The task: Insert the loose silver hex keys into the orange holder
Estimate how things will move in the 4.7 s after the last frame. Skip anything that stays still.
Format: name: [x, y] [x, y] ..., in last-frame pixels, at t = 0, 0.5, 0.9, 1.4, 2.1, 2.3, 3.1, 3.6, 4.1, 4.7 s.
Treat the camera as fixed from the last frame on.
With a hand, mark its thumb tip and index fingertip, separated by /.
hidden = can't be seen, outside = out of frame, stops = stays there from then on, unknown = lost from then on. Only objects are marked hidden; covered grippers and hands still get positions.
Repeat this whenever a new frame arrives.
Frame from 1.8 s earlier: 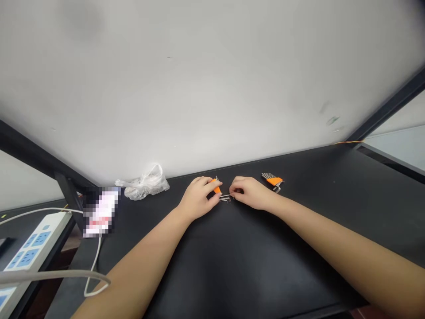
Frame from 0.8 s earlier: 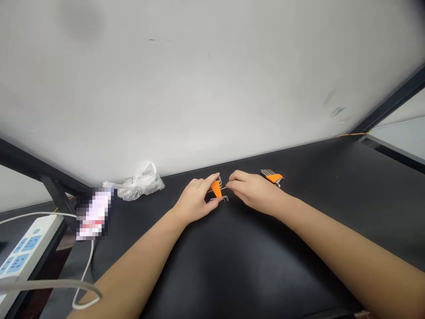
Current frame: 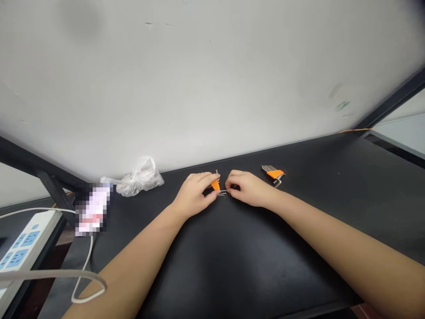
silver hex key: hidden hidden hidden hidden [228, 187] [226, 186] [224, 186] [219, 186] hidden hidden
small silver hex key: hidden [221, 196] [221, 196] [221, 196] [221, 196] [221, 196] [221, 196] [221, 196] [217, 199] [223, 187]
left hand: [216, 191]/[221, 177] [216, 191]/[219, 173] [218, 192]/[220, 174] [217, 192]/[219, 174] [216, 190]/[216, 171] [216, 190]/[217, 172] [219, 193]/[220, 174] [216, 190]/[215, 171] stops
right hand: [233, 190]/[231, 192] [241, 188]/[240, 190] [237, 186]/[235, 190] [227, 187]/[219, 189] [238, 191]/[237, 194] [239, 191]/[239, 193] [233, 186]/[228, 190] [222, 188]/[221, 189] [226, 200]/[226, 200] [234, 193]/[233, 195]

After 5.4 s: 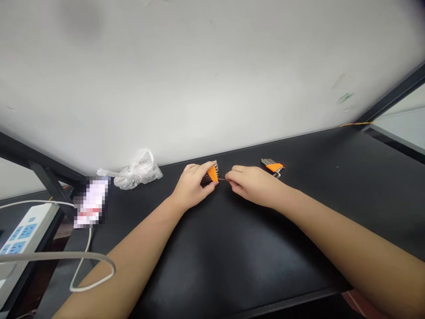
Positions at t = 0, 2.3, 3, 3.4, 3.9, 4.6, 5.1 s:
orange hex key holder: [212, 174] [210, 173] [205, 165] [202, 166] stops
orange hex key holder: [275, 167] [275, 167] [260, 173] [220, 190] [224, 184] stops
left hand: [214, 182]/[216, 163] [213, 181]/[213, 162] [216, 183]/[221, 173] [227, 199]/[223, 184] [229, 193]/[226, 175] stops

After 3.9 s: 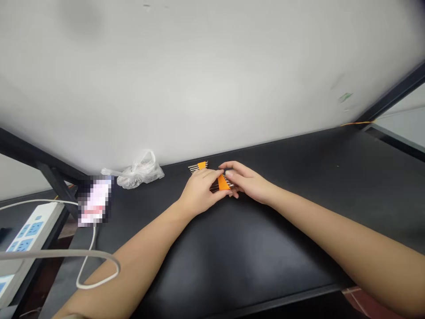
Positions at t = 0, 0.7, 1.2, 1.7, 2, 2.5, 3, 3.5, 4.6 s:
orange hex key holder: [224, 183] [223, 182] [224, 182] [225, 182] [224, 182] [215, 179] stops
bunch of silver hex keys: hidden [232, 175] [232, 176] [233, 178] [233, 177] [245, 192] [248, 189] [248, 183] [247, 184]
left hand: [229, 192]/[226, 174] [230, 191]/[223, 174] [231, 191]/[224, 176] [232, 191]/[225, 175] [229, 190]/[223, 175] [221, 186]/[215, 173] stops
right hand: [227, 176]/[220, 172] [231, 161]/[236, 174] [231, 161]/[235, 177] [230, 161]/[240, 182] [232, 159]/[240, 176] [229, 173]/[248, 181] [234, 171]/[242, 175] [257, 180]/[244, 176] [256, 182]/[244, 180]

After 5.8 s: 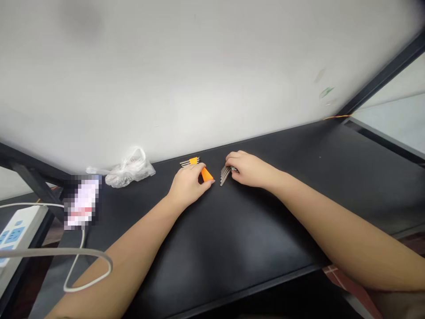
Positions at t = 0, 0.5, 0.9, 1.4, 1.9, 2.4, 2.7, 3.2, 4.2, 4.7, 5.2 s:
orange hex key holder: [207, 175] [205, 183] [207, 185] [202, 180] [202, 181] [205, 185] [205, 182] stops
bunch of silver hex keys: [226, 173] [225, 173] [223, 173] [221, 165] stops
large silver hex key: hidden hidden [223, 178] [218, 174] [217, 180] [212, 187] hidden hidden hidden hidden hidden
silver hex key: hidden hidden hidden hidden hidden hidden [221, 171] [216, 180] hidden hidden hidden
silver hex key: hidden hidden hidden hidden hidden hidden hidden [216, 166] [215, 165] [222, 177] [216, 177]
left hand: [212, 181]/[207, 169] [210, 190]/[208, 177] [212, 193]/[209, 178] [206, 188]/[203, 172] [206, 188]/[203, 171] [210, 190]/[206, 174] [210, 188]/[206, 172] [208, 187]/[205, 171] [212, 189]/[209, 172] stops
right hand: [235, 171]/[228, 171] [235, 173]/[232, 173] [236, 176]/[237, 178] [231, 173]/[228, 176] [230, 177]/[225, 181] [221, 185]/[213, 188] [231, 169]/[229, 171] [228, 178]/[227, 182] [222, 170]/[225, 172] [235, 180]/[235, 182] [227, 176]/[227, 180]

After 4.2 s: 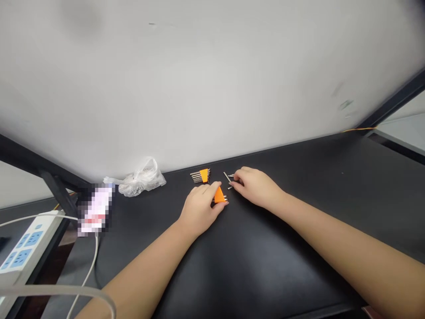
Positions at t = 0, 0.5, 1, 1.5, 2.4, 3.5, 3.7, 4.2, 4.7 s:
silver hex key: [228, 177] [235, 190] [229, 191] [229, 191] hidden hidden hidden hidden hidden
right hand: [235, 183]/[238, 185] [248, 195]/[249, 197] [241, 190]/[241, 195] [240, 190]/[238, 193] [246, 178]/[243, 180] [238, 192]/[233, 195] [239, 192]/[233, 194] [233, 196]/[227, 197] [247, 180]/[243, 179]

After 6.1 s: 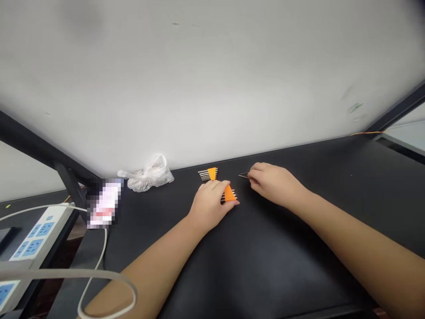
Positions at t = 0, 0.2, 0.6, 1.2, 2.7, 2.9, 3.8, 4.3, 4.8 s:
silver hex key: [244, 176] [239, 186] [238, 188] hidden hidden hidden hidden hidden hidden
small silver hex key: hidden [247, 172] [247, 172] [247, 172] [247, 172] [247, 172] [247, 172] [246, 186] [242, 188]
left hand: [237, 204]/[232, 184] [237, 203]/[231, 184] [238, 203]/[232, 184] [241, 206]/[235, 189] [242, 208]/[235, 188] stops
right hand: [255, 180]/[255, 184] [252, 189]/[251, 193] [251, 190]/[247, 193] [243, 193]/[237, 195] [254, 190]/[249, 196] [250, 192]/[243, 198] [253, 175]/[251, 170] [255, 192]/[254, 194] [255, 192]/[255, 195]

